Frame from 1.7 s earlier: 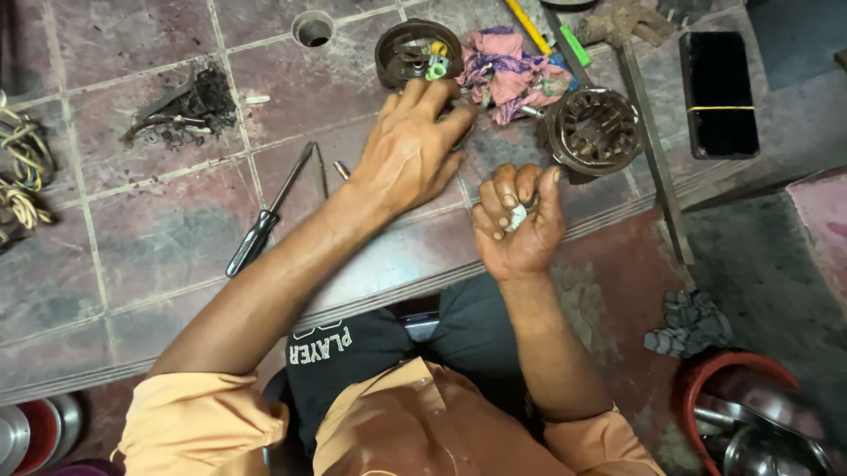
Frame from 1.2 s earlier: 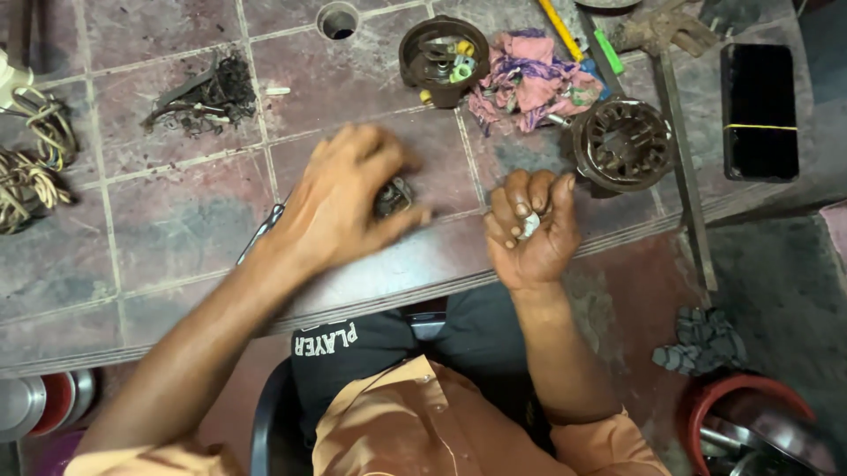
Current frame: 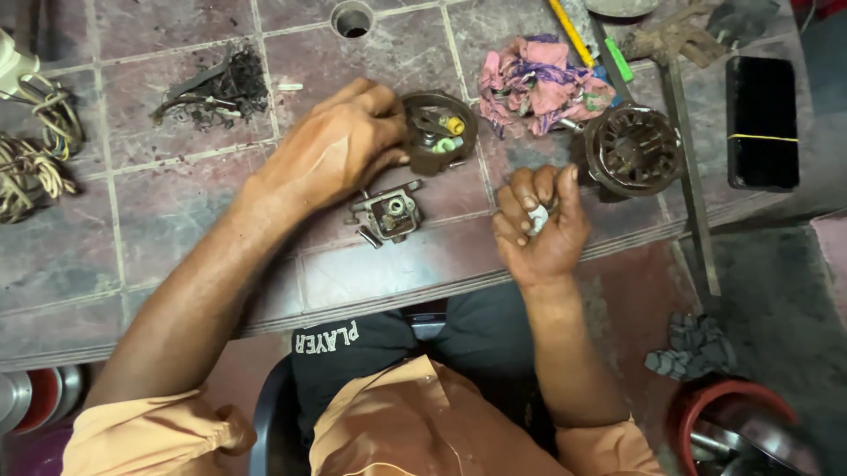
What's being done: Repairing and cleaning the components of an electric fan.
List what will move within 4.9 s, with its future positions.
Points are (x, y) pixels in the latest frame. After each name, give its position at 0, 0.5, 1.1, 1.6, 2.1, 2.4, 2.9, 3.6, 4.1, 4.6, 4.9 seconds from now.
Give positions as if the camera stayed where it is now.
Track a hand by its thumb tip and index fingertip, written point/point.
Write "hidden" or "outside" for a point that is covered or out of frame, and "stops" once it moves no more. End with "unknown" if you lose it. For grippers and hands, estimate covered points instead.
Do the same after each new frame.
round dark motor end cover: (434, 130) (452, 112) (394, 33) (364, 69) stops
green plastic cap: (447, 143) (507, 128) (457, 152) stops
yellow plastic cap: (454, 126) hidden hidden hidden hidden hidden hidden hidden hidden (440, 147) (440, 147)
left hand: (407, 159)/(404, 139) (426, 88)/(421, 87) (368, 25)/(352, 16) (347, 107)/(344, 104) (474, 118)/(489, 112) (461, 141)/(487, 138) (479, 183)/(502, 164) (534, 144)/(536, 140) (452, 155)/(463, 153) (377, 122)/(378, 106) (384, 157)/(387, 115)
right hand: (577, 169)/(549, 200) (582, 173)/(552, 205) (582, 172)/(553, 203) (583, 172)/(553, 201) (595, 179)/(554, 208) (598, 178)/(557, 207) (603, 182)/(559, 209) (596, 182)/(554, 209) stops

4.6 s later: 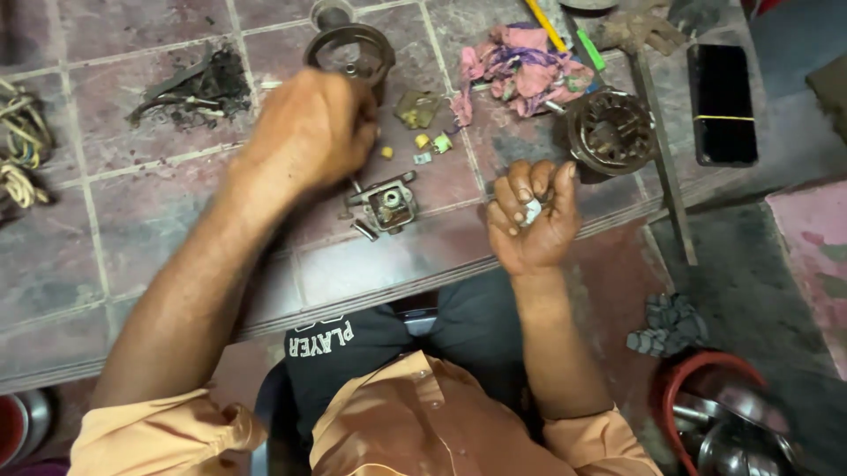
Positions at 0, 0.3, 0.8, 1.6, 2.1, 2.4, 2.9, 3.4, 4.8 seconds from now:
pink and purple rag: (521, 70) (521, 70) (521, 70) (521, 70) (521, 70) (521, 70) (521, 70) (521, 70) (533, 98)
bunch of screws with white gear: (532, 210) (530, 212) (533, 222) (524, 229) (518, 233) (482, 134) hidden hidden (472, 123)
left hand: (367, 117)/(367, 101) (373, 153)/(374, 111) (435, 113)/(439, 80) (468, 87)/(502, 62) (411, 94)/(448, 50) (367, 247)/(371, 167) (367, 264)/(352, 182) (361, 261)/(342, 180) (360, 252)/(334, 176)
right hand: (576, 166)/(541, 193) (575, 167)/(539, 195) (571, 180)/(538, 211) (540, 191)/(519, 230) (548, 189)/(526, 227) (494, 78)/(487, 128) (470, 70)/(490, 109) (427, 97)/(456, 116) (531, 32)/(549, 28)

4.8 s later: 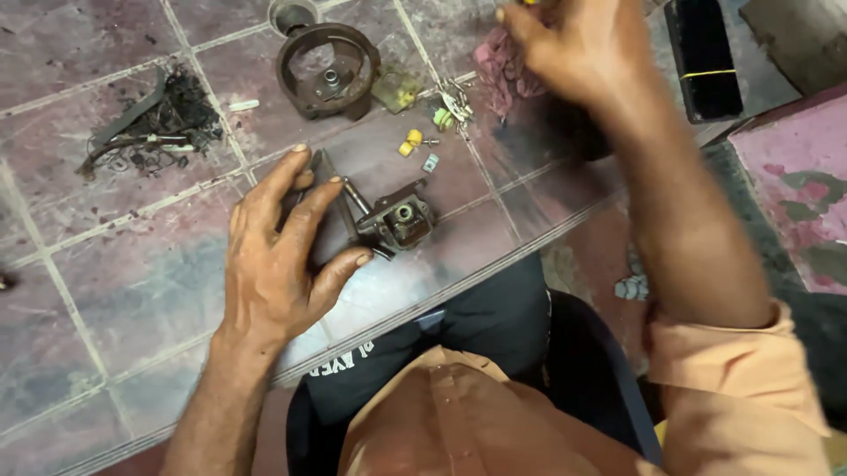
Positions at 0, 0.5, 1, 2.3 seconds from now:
pink and purple rag: (510, 69) (460, 50) (392, 25) (390, 200)
left hand: (369, 258)/(332, 184) (364, 256)/(328, 188) (385, 143)/(267, 44) (457, 232)/(451, 150)

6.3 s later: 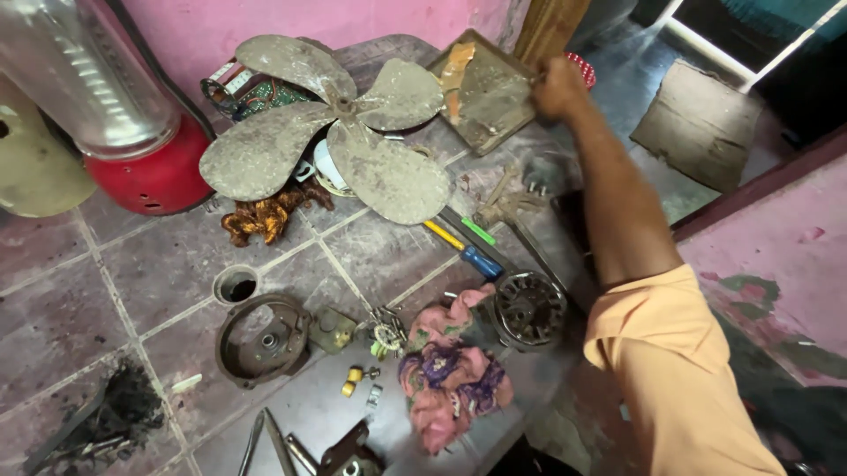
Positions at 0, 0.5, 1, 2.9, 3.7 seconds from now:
dirty rectangular metal tray: (484, 93) (555, 114) (568, 87) (128, 446) outside
dusty four-blade fan propeller: (344, 111) (344, 111) (344, 111) (363, 105) (342, 175)
right hand: (536, 84)/(541, 81) (608, 94)/(606, 102) (658, 83)/(651, 88) (507, 101)/(493, 97) (370, 331)/(366, 306)

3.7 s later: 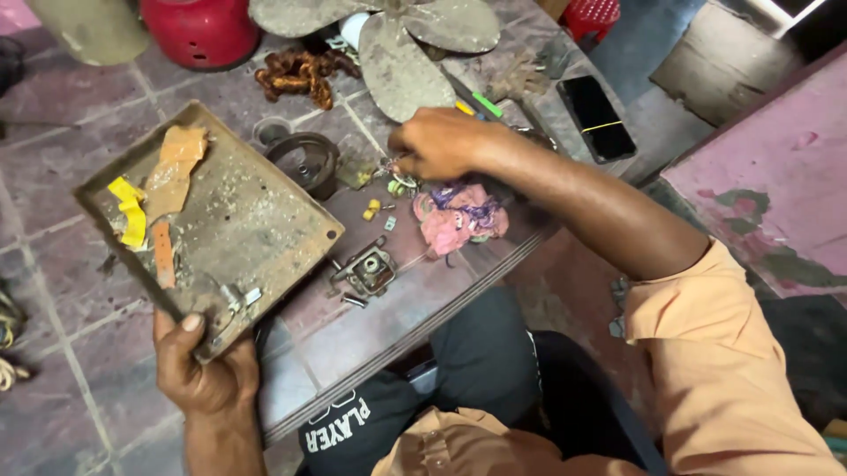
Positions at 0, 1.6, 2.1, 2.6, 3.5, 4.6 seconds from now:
pink and purple rag: (459, 216) (459, 216) (459, 216) (459, 216) (445, 188) (256, 307)
dirty rectangular metal tray: (209, 227) (189, 212) (197, 238) (221, 284) (122, 315) (106, 454)
dusty four-blade fan propeller: (392, 13) outside outside outside (464, 32) (464, 32)
left hand: (198, 313)/(178, 241) (184, 299)/(159, 246) (189, 333)/(169, 277) (211, 394)/(208, 369) (88, 460)/(96, 402) outside
right hand: (404, 164)/(401, 148) (470, 38)/outside (426, 18)/outside (427, 7)/outside (431, 240)/(395, 181) (307, 354)/(264, 340)

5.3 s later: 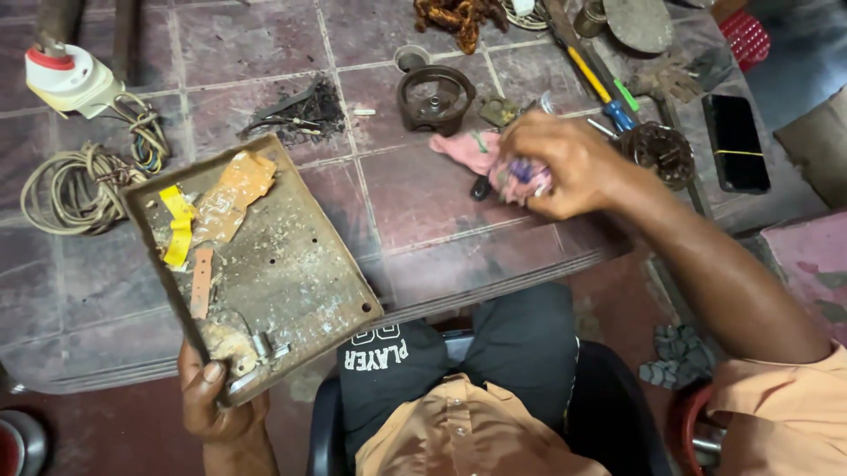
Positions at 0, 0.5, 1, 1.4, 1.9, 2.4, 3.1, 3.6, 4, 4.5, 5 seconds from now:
round dark motor end cover: (435, 98) (436, 93) (501, 100) (495, 105) stops
pink and purple rag: (506, 168) (432, 160) (499, 154) (507, 144) (524, 51) (403, 165) (351, 62) (254, 48) (320, 134) (307, 51) (246, 127)
dirty rectangular metal tray: (251, 264) (218, 258) (221, 255) (235, 254) (308, 284) (345, 295) (348, 299) (370, 330) (398, 317) (399, 319) (403, 324)
black-handled screwdriver: (483, 185) (498, 179) (515, 173) (529, 168) (529, 168) hidden hidden hidden hidden hidden hidden
left hand: (209, 368)/(220, 300) (212, 347)/(204, 291) (215, 338)/(203, 289) (221, 347)/(219, 294) (262, 376)/(270, 330) (315, 377)/(311, 316) (310, 380)/(298, 317) (318, 407)/(294, 324) (350, 398)/(320, 311) (354, 400)/(328, 313) (354, 404)/(333, 314)
right hand: (518, 188)/(505, 156) (447, 182)/(416, 134) (508, 175)/(479, 138) (515, 166)/(489, 121) (569, 27)/(556, 36) (433, 183)/(410, 148) (362, 64)/(367, 57) (264, 51)/(261, 39) (338, 138)/(332, 125) (310, 52)/(312, 53) (263, 119)/(250, 113)

